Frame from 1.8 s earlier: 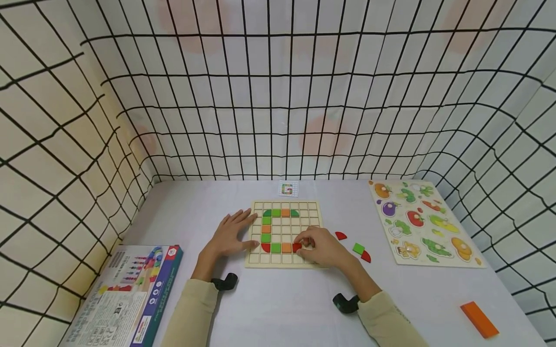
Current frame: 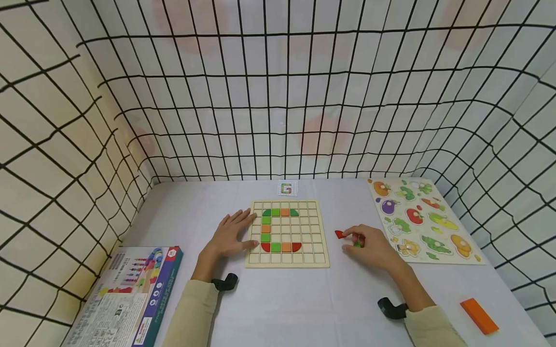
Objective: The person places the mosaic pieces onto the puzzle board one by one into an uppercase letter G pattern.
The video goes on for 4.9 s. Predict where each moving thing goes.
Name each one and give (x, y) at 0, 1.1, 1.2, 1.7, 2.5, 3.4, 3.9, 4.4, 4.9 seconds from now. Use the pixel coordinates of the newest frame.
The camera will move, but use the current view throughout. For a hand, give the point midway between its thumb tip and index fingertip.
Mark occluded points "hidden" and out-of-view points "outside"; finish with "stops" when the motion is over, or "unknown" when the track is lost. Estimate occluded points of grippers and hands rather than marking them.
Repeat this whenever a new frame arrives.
green square mosaic piece: (357, 244) (356, 243) (353, 241) (335, 234) (303, 231) (296, 236) stops
right hand: (347, 242) (358, 244) (356, 242) (339, 235) (306, 234) (299, 237) (300, 237) (314, 232) (338, 233)

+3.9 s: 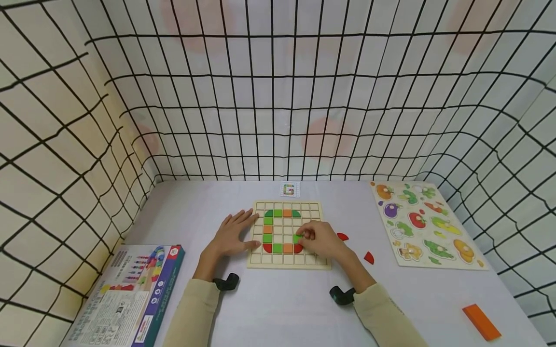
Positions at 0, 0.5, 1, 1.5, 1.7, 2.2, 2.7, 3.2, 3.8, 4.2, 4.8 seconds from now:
red quarter-circle mosaic piece: (342, 236) (342, 236) (342, 236) (342, 237) (343, 237) (336, 232) (310, 227) (298, 228) stops
right hand: (302, 238) (316, 234) (340, 236) (346, 237) (346, 237) (340, 233) (313, 229) (301, 229) (300, 231) (304, 228) (341, 234)

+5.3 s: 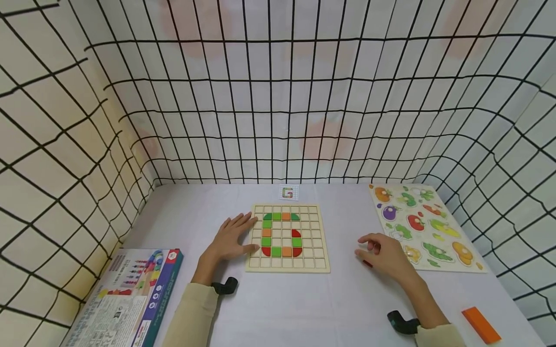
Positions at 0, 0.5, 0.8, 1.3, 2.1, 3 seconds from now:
red quarter-circle mosaic piece: (367, 262) (368, 260) (368, 258) (357, 250) (352, 244) (310, 228)
right hand: (360, 247) (366, 258) (370, 262) (359, 251) (354, 244) (313, 229)

